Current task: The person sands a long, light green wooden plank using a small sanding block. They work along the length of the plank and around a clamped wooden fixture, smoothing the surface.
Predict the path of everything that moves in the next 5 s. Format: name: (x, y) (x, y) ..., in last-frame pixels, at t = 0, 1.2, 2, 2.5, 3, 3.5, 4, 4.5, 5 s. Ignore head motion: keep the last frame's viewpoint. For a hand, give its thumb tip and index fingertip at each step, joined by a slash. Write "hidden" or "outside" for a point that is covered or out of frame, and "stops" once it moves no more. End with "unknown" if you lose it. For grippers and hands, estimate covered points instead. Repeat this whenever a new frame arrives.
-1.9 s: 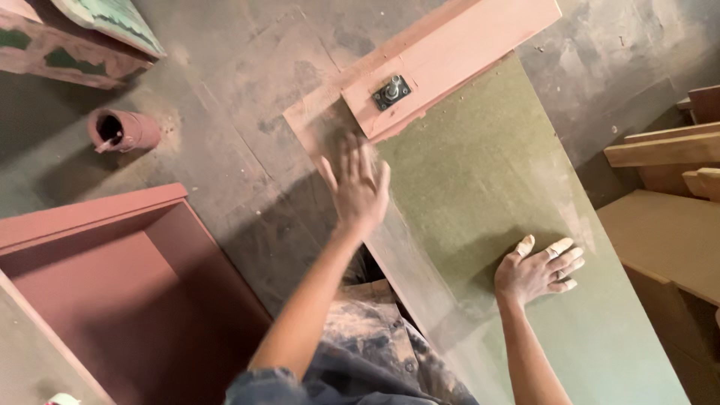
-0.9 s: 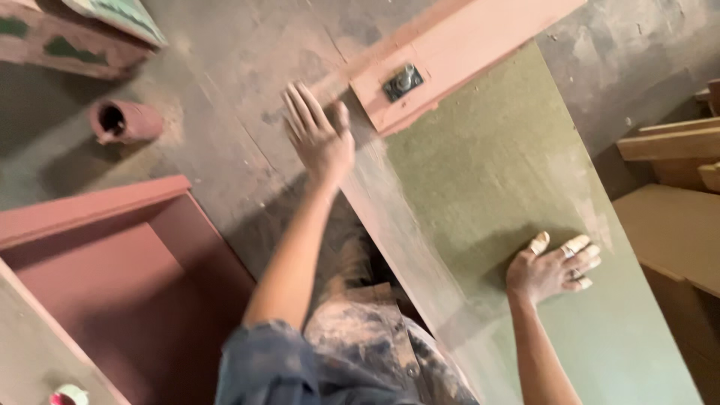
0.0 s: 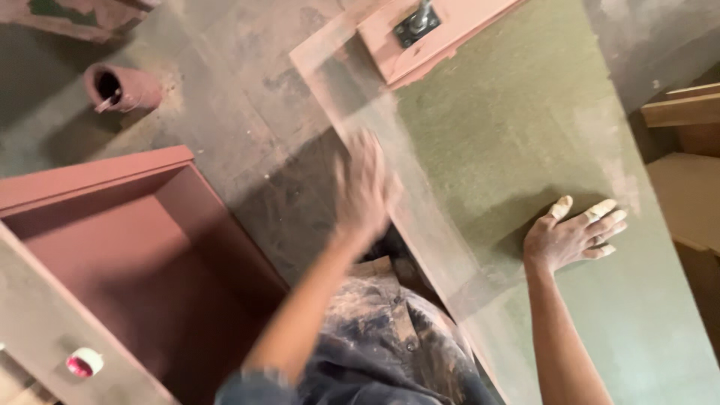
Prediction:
small grey sanding block: hidden (371, 149) hidden hidden hidden hidden hidden (365, 110) hidden
left hand: (397, 173)/(374, 135) (364, 168)/(389, 144) (324, 126)/(358, 93) (322, 82)/(350, 50) (323, 98)/(342, 43) (329, 111)/(338, 55) (380, 92)/(342, 66) (387, 108)/(356, 77) (375, 86)/(349, 56)

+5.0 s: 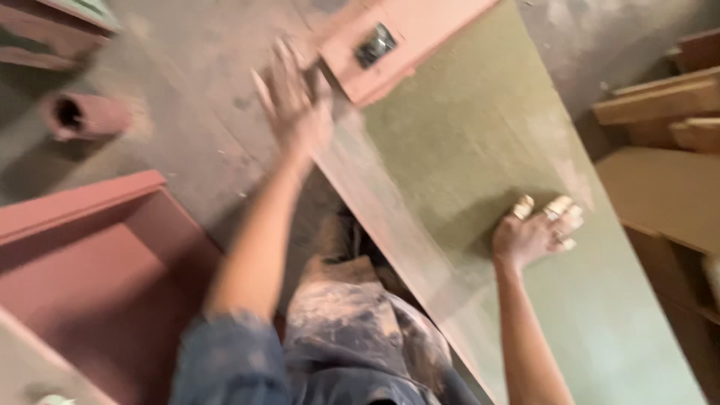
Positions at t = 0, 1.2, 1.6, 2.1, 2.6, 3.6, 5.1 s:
small grey sanding block: hidden hidden hidden (311, 59) (322, 76) hidden (400, 363)
left hand: (327, 88)/(298, 55) (326, 82)/(306, 56) (321, 76)/(292, 48) (336, 75)/(313, 48) (358, 104)/(333, 68) (383, 195)/(399, 164) (400, 375)/(400, 369)
right hand: (526, 199)/(568, 200) (522, 195)/(565, 198) (519, 193)/(563, 194) (519, 195)/(562, 195) (526, 194)/(568, 197) (534, 192)/(576, 195) (398, 358)/(399, 345)

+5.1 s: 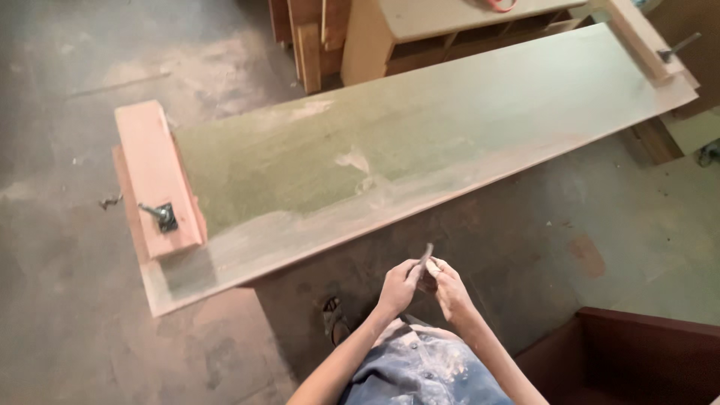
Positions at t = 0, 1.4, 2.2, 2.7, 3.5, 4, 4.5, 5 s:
small grey sanding block: (425, 263) (520, 93) (492, 24) (447, 47) (421, 51) (457, 39) (431, 84) (454, 105)
left hand: (419, 267)/(422, 265) (416, 136)/(392, 129) (407, 121)/(378, 115) (406, 119)/(377, 113) (406, 118)/(377, 113) (406, 117)/(377, 113) (402, 120)/(375, 116) (450, 106)/(432, 87)
right hand: (430, 263)/(423, 261) (524, 102)/(524, 91) (473, 47)/(478, 32) (441, 65)/(442, 50) (420, 63)/(426, 49) (441, 52)/(447, 41) (424, 110)/(429, 92) (502, 104)/(509, 94)

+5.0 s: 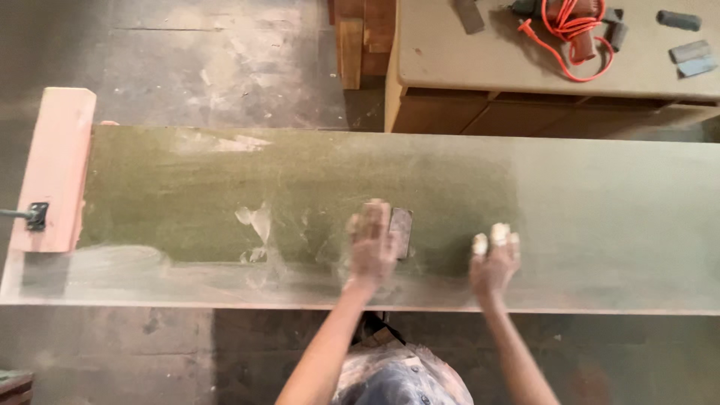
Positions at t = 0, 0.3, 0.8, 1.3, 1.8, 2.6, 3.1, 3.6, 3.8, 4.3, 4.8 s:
small grey sanding block: (398, 233) (399, 237) (409, 262) (400, 259) (409, 273) hidden hidden hidden (481, 258) (486, 239) (495, 233)
left hand: (394, 231)/(381, 202) (427, 254)/(407, 223) (434, 281)/(413, 243) (422, 283)/(408, 240) (426, 300)/(414, 252) (452, 187)/(432, 151) (463, 190)/(444, 153) (484, 199)/(467, 163) (490, 275)/(489, 236) (488, 273)/(498, 235) (496, 268)/(504, 230)
right hand: (480, 237)/(498, 226) (544, 202)/(570, 194) (551, 205)/(579, 198) (540, 211)/(570, 205) (523, 212)/(552, 203) (523, 213)/(554, 203) (525, 214)/(557, 204) (528, 213)/(559, 203) (528, 211)/(561, 200) (535, 213)/(562, 201) (535, 217)/(564, 207)

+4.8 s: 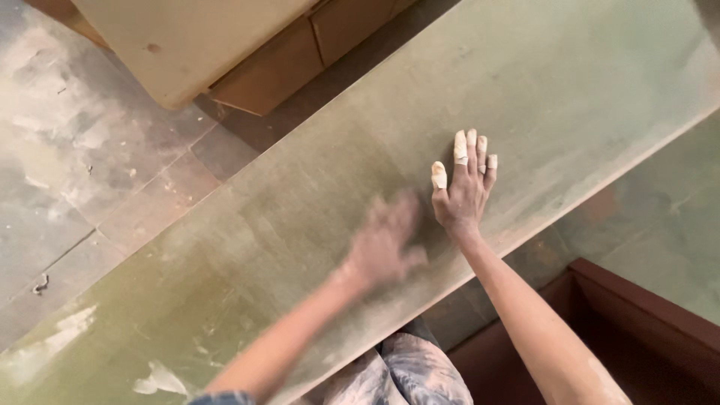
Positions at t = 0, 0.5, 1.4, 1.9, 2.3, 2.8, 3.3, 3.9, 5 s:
small grey sanding block: (405, 206) (446, 208) (515, 210) (464, 314) (507, 307) (541, 265) (559, 243) (433, 313) hidden
left hand: (424, 247)/(412, 197) (304, 185)/(252, 168) (556, 243)/(512, 211) (462, 325)/(462, 314) (517, 318)/(510, 318) (522, 260)/(503, 230) (441, 310)/(446, 295) (451, 334)/(447, 292) (135, 315)/(91, 314)
right hand: (439, 161)/(463, 131) (466, 159)/(487, 131) (661, 230)/(637, 209) (555, 262)/(539, 240) (528, 283)/(523, 280) (665, 207)/(656, 210) (569, 256)/(571, 263) (472, 297)/(467, 295) (166, 149)/(152, 108)

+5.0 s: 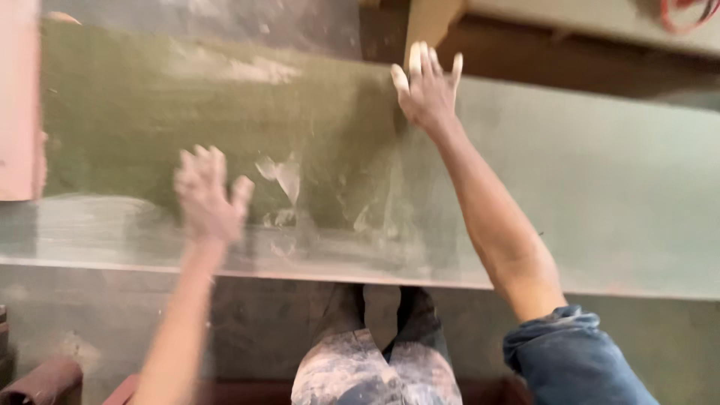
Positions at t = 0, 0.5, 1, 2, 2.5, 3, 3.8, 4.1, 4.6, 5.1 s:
small grey sanding block: hidden (431, 48) (420, 49) (398, 50) (356, 58) (300, 61) (258, 69) (234, 218) (236, 223) (229, 185)
left hand: (245, 182)/(212, 150) (233, 155)/(189, 125) (238, 149)/(196, 120) (239, 154)/(194, 123) (233, 155)/(192, 126) (220, 147)/(189, 121) (201, 144)/(170, 118) (190, 142)/(158, 114) (185, 142)/(153, 115) (196, 144)/(176, 121)
right hand: (397, 87)/(417, 54) (402, 107)/(425, 74) (385, 116)/(407, 90) (369, 95)/(394, 72) (331, 138)/(344, 108) (291, 134)/(300, 87) (275, 151)/(263, 104) (273, 245)/(238, 204) (257, 236)/(239, 214) (231, 246)/(228, 200)

